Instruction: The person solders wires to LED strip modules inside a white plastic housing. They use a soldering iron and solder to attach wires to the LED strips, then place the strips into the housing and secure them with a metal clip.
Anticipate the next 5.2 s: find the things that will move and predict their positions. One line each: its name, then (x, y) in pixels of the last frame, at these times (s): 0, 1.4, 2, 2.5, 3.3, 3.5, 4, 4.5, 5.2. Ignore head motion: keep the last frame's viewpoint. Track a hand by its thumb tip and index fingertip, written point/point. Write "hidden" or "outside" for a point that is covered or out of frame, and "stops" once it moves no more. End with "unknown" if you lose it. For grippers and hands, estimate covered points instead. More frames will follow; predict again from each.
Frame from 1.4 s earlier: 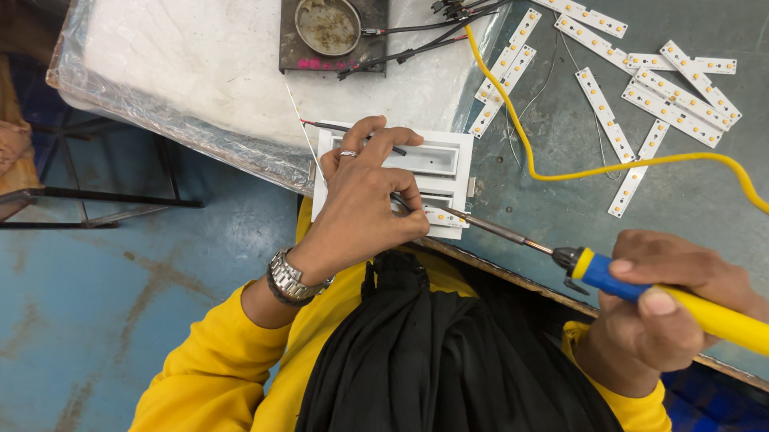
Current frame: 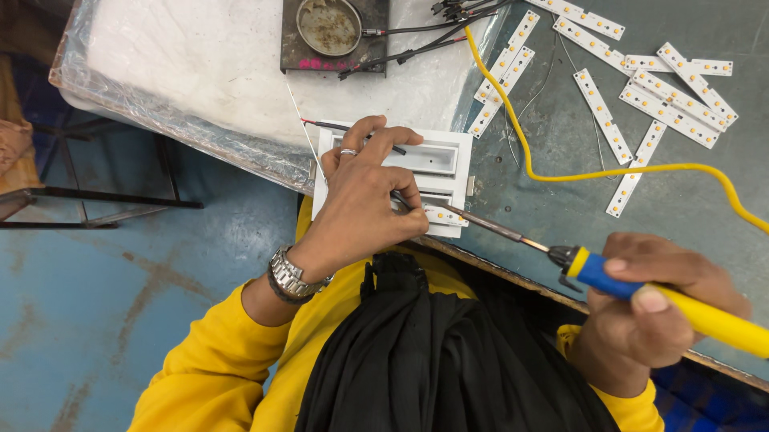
yellow and blue soldering iron: (603, 274) outside (700, 302) (656, 282) (639, 272) (643, 262) (655, 251) (660, 251) (647, 258)
white LED strip: (433, 215) (450, 205) (465, 210) (469, 216) stops
left hand: (416, 225)/(408, 219) (441, 213)/(436, 205) (448, 226)/(436, 214) (456, 221)/(443, 214) (458, 219)/(446, 212) stops
right hand: (653, 292)/(629, 275) outside outside/(760, 300) (698, 295)/(703, 283) (675, 290)/(690, 268) (681, 278)/(704, 250) (698, 259)/(684, 236) (705, 259)/(707, 245) (687, 272)/(719, 249)

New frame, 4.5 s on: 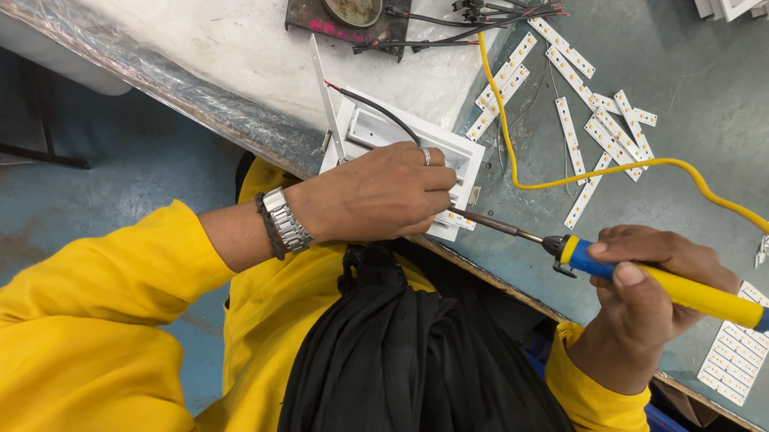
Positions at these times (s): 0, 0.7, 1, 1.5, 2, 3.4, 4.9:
yellow and blue soldering iron: (595, 260) (589, 266) (580, 285) (586, 284) (580, 292) (595, 288) outside
left hand: (430, 216)/(414, 209) (431, 214)/(413, 209) (431, 215)/(414, 210) (431, 217)/(416, 211) (432, 216)/(417, 210) (431, 216)/(416, 208) (392, 232)/(430, 133)
right hand: (629, 270)/(627, 258) (619, 280)/(641, 263) (600, 299)/(595, 284) (616, 299)/(605, 277) (605, 310)/(598, 291) (625, 299)/(628, 286) outside

